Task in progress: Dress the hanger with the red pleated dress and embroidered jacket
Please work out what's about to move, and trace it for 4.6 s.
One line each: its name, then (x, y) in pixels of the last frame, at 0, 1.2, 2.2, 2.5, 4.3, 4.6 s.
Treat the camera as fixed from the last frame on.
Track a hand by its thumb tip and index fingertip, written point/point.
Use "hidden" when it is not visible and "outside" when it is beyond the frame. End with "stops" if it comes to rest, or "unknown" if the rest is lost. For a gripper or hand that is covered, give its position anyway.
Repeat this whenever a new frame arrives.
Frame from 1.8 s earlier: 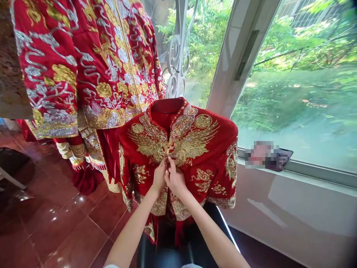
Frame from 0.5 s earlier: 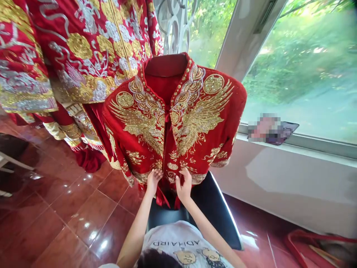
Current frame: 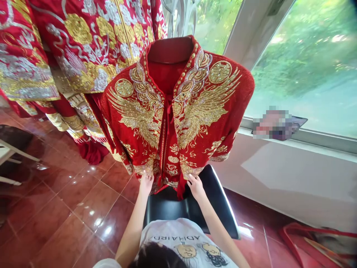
red jacket with gold phoenix embroidery: (174, 119) (174, 112) (175, 112) (173, 111) (171, 117) (172, 121)
left hand: (146, 169)/(148, 169) (171, 182)/(167, 177) (171, 181)/(167, 181) (173, 181)/(169, 183) (173, 180)/(168, 176) unknown
right hand: (190, 174)/(191, 172) (175, 184)/(180, 187) unknown

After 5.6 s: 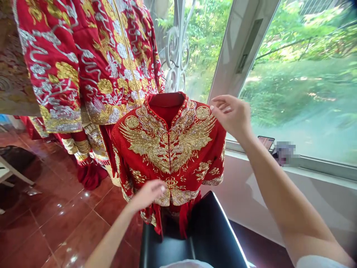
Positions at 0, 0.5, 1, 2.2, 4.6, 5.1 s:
red pleated dress: (176, 218) (176, 218) (176, 218) (176, 218) (176, 218) (189, 179)
left hand: (165, 190)/(165, 190) (132, 116)/(127, 122) (147, 97)/(139, 110) (142, 111)/(141, 120) unknown
right hand: (209, 110)/(207, 105) (217, 109)/(213, 117) (194, 102)/(200, 111) (169, 131)/(173, 144) unknown

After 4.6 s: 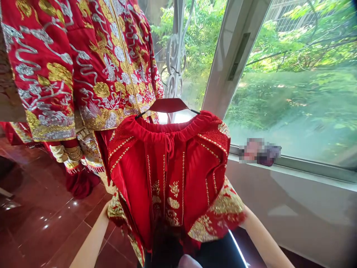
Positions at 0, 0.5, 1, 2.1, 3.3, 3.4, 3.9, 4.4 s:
red jacket with gold phoenix embroidery: hidden hidden (234, 237) (255, 249) stops
red pleated dress: (167, 175) (193, 187) (176, 176) (168, 174) (167, 175) (167, 176) (167, 171) (167, 171)

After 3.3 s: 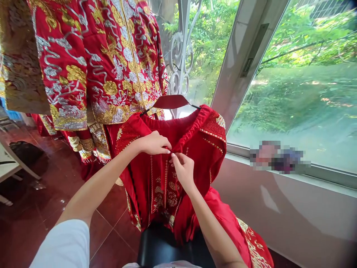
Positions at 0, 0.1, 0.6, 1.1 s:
left hand: (169, 152)/(169, 155) (169, 153)/(170, 156) (160, 151)/(160, 156) (141, 128)/(129, 123)
right hand: (172, 154)/(169, 158) (172, 154)/(169, 159) (169, 180)/(172, 188) (201, 127)/(216, 113)

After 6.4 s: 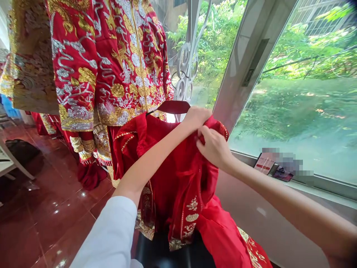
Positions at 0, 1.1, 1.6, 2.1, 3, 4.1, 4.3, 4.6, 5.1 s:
red pleated dress: (170, 179) (174, 173) (173, 174) (172, 171) (170, 170) (172, 168) (172, 166) (169, 167) (170, 164)
left hand: (204, 117)/(207, 119) (144, 114)/(135, 125) (144, 117)/(140, 124) (143, 102)/(140, 112) (143, 151)/(141, 160) (166, 174)/(158, 169) (161, 169)/(159, 166) (160, 184)/(160, 181) (160, 191)/(163, 193)
right hand: (198, 137)/(198, 137) (225, 113)/(226, 125) (223, 114)/(226, 120) (209, 106)/(213, 117) (192, 155)/(207, 168) (185, 163)/(192, 177) (183, 164)/(188, 177) (169, 181)/(174, 186) (161, 190)/(160, 193)

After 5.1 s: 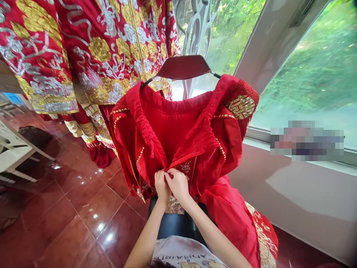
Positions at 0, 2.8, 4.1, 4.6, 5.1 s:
red pleated dress: (176, 145) (176, 147) (174, 145) (174, 159) (177, 154)
right hand: (167, 173)/(165, 176) (177, 141)/(172, 148) (172, 153)/(172, 156) (209, 92)/(226, 82) (247, 68)/(237, 79)

